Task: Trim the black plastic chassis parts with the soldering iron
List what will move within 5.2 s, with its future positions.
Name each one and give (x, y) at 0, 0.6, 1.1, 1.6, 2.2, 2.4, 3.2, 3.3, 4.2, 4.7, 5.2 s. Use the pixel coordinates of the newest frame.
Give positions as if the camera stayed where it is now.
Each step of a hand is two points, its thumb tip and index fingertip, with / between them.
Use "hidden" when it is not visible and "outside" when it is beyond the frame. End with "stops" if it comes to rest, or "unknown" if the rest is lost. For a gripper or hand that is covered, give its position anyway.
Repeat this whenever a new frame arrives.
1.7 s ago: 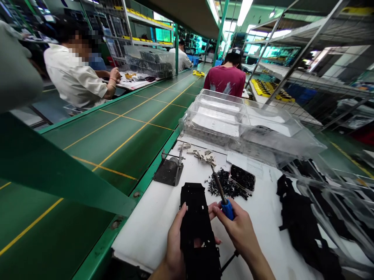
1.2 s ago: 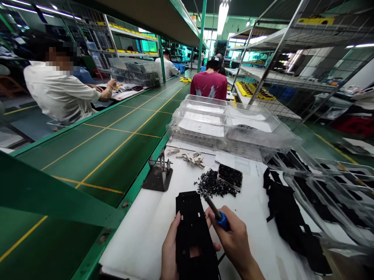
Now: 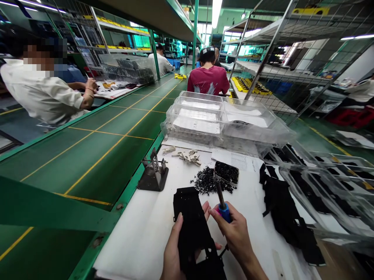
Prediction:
blue-handled soldering iron: (223, 208) (231, 200) (223, 210) (229, 213) (228, 214) (229, 215) (224, 199) (224, 202) (209, 195) (237, 220) (238, 219)
black plastic chassis: (195, 233) (195, 237) (202, 250) (206, 257) (206, 254) (205, 253) (197, 246) (196, 243) (197, 218) (170, 230) (181, 230)
left hand: (184, 213)/(203, 205) (191, 210)/(204, 206) (209, 229)/(215, 223) (212, 219)/(210, 231) (209, 214)/(208, 228) (209, 214)/(208, 228) (204, 210)/(205, 220) (203, 209)/(208, 216) (186, 233)/(194, 202) (175, 220)/(182, 217) (186, 223)/(190, 221)
right hand: (212, 209)/(215, 217) (216, 202)/(216, 206) (213, 211)/(210, 211) (217, 212)/(214, 214) (217, 213)/(214, 213) (217, 214)/(214, 212) (212, 202)/(214, 204) (209, 201)/(214, 209) (200, 196)/(207, 210) (237, 229)/(237, 229) (238, 227)/(246, 231)

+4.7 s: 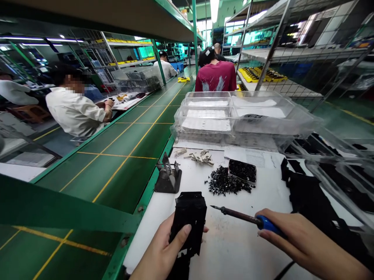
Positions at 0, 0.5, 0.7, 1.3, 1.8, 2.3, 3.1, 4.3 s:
blue-handled soldering iron: (259, 222) (259, 220) (261, 221) (266, 226) (270, 221) (268, 226) (252, 167) (254, 172)
black plastic chassis: (188, 232) (198, 232) (199, 232) (199, 237) (196, 240) (200, 240) (197, 227) (210, 218)
left hand: (192, 222)/(198, 218) (203, 225)/(207, 222) (205, 227)/(209, 225) (204, 233)/(208, 229) (201, 235)/(205, 230) (205, 236)/(211, 233) (196, 218)/(200, 206) (211, 204)/(221, 193)
right hand: (259, 232)/(259, 231) (260, 230)/(270, 234) (262, 230)/(272, 235) (267, 237)/(276, 238) (271, 232)/(277, 230) (271, 238)/(275, 234) (244, 170)/(246, 170) (241, 169)/(241, 173)

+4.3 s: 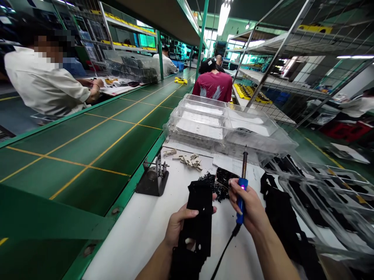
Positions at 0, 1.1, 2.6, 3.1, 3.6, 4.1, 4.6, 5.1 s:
blue-handled soldering iron: (243, 184) (247, 210) (239, 211) (239, 214) (231, 216) (228, 208) (229, 202) (234, 225)
black plastic chassis: (196, 228) (202, 243) (211, 260) (214, 266) (209, 270) (215, 255) (198, 246) (173, 249)
left hand: (200, 212)/(209, 201) (210, 241)/(215, 227) (218, 258)/(217, 224) (218, 238)/(217, 227) (214, 233)/(213, 230) (216, 269)/(214, 221) (200, 264)/(198, 212) (162, 243)/(188, 226)
right hand: (231, 179)/(230, 183) (237, 219)/(233, 219) (224, 224)/(231, 229) (225, 229)/(230, 234) (220, 225)/(224, 234) (215, 220)/(220, 229) (226, 212)/(221, 218) (239, 234)/(248, 242)

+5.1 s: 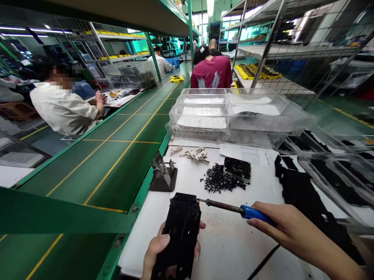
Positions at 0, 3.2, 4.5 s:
black plastic chassis: (181, 236) (200, 238) (203, 235)
left hand: (169, 232)/(194, 215) (199, 223)/(193, 201) (197, 216)/(213, 208)

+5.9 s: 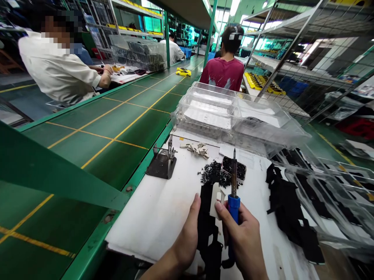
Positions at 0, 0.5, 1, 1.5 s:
blue-handled soldering iron: (234, 200) (236, 201) (235, 201) (244, 204)
black plastic chassis: (208, 229) (211, 232) (215, 233) (213, 226)
left hand: (201, 194)/(227, 198) (203, 194)/(228, 199) (206, 198)/(217, 194) (217, 205)/(215, 189)
right hand: (218, 202)/(222, 213) (220, 204)/(223, 215) (220, 203)/(224, 216) (224, 205)/(225, 206)

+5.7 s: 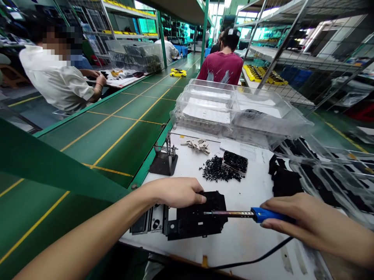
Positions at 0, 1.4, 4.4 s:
black plastic chassis: (184, 217) (185, 219) (67, 241)
right hand: (270, 203)/(277, 210) (261, 222)/(275, 228) unknown

